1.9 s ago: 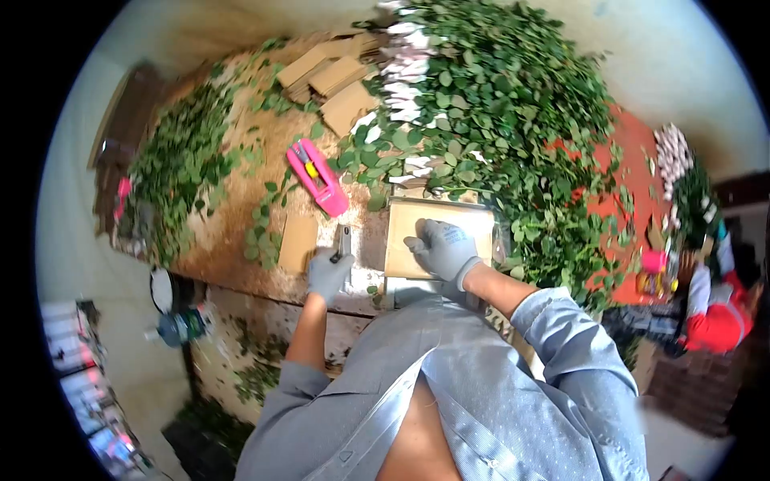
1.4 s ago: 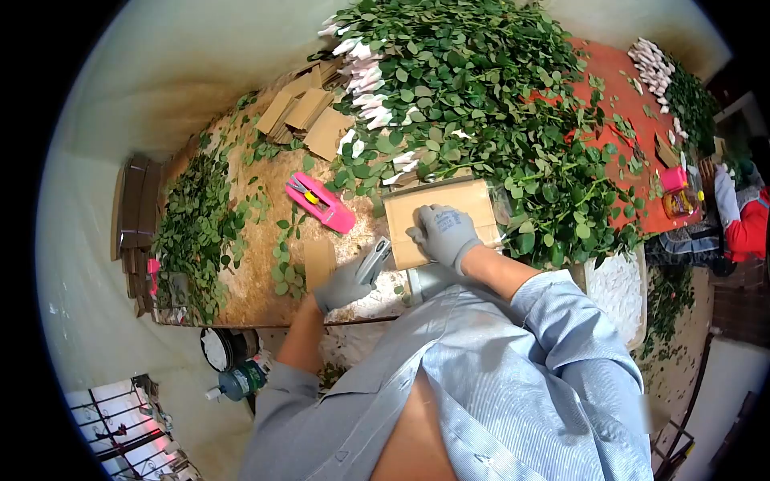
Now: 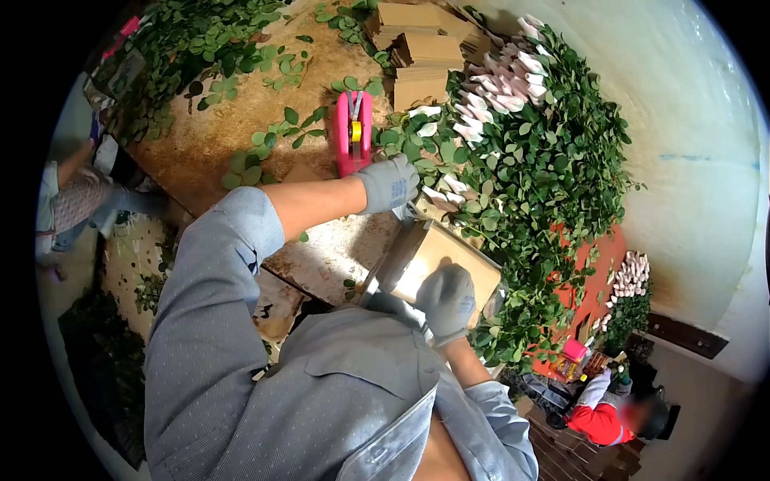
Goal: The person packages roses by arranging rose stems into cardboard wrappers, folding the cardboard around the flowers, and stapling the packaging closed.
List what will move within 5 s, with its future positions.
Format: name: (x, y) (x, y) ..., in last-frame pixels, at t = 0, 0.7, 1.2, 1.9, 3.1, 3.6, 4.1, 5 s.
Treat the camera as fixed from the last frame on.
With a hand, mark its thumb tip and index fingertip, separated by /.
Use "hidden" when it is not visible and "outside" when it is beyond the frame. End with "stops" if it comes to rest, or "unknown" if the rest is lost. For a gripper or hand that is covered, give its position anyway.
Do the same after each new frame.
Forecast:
metal plier stapler: (405, 210) (391, 235) (371, 292) (376, 279) (490, 317) (483, 313) (407, 285) (324, 259)
left hand: (395, 191)/(399, 186) (382, 218)/(385, 206) (362, 279)/(366, 263) (364, 291)/(365, 270) (428, 313)/(461, 301) (424, 310)/(459, 299) (420, 285)/(429, 270) (247, 200)/(236, 180)
right hand: (437, 278)/(445, 270) (437, 278)/(444, 273) (439, 276)/(445, 272) (441, 283)/(454, 271) (488, 342)/(491, 328) (482, 340)/(490, 329) (437, 352)/(458, 319) (373, 165)/(374, 164)

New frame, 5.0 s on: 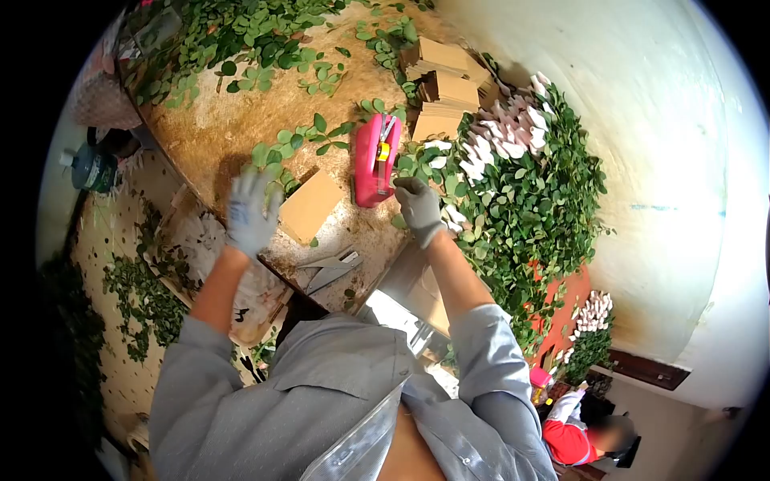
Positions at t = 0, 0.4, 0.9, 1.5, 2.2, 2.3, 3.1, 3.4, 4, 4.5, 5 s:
left hand: (275, 193)/(269, 171) (252, 187)/(241, 162) (255, 184)/(245, 161) (260, 182)/(252, 160) (461, 319)/(457, 315) (460, 317)/(456, 316) (426, 339)/(421, 344) (427, 347)/(423, 340) (431, 336)/(442, 321) (398, 316)/(406, 308) (371, 266)/(376, 256)
right hand: (399, 186)/(397, 185) (384, 164)/(387, 170) (337, 221)/(334, 229) (478, 295)/(465, 301) (476, 321)/(462, 322) (477, 323)/(462, 325) (490, 327)/(479, 330) (488, 307)/(476, 313) (437, 307)/(440, 314) (450, 285)/(454, 292) (383, 179)/(384, 185)

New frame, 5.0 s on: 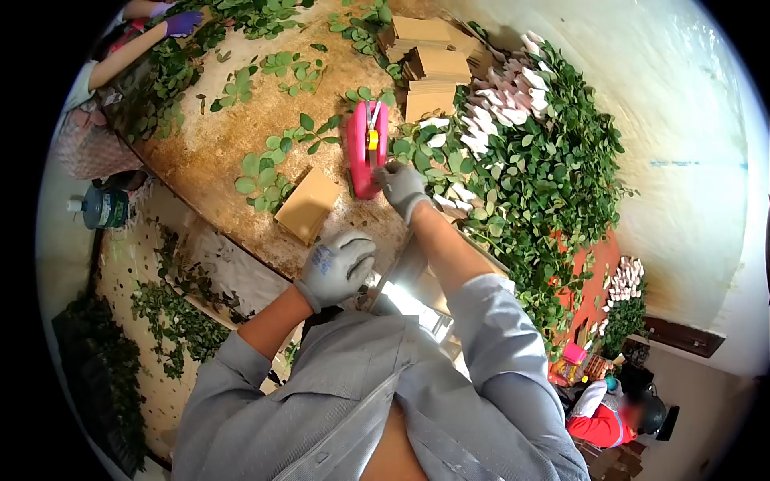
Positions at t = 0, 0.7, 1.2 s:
left hand: (369, 260)/(373, 249) (386, 183)/(380, 200) (474, 214)/(461, 219)
right hand: (376, 168)/(381, 173) (405, 308)/(406, 312) (531, 339)/(513, 340)

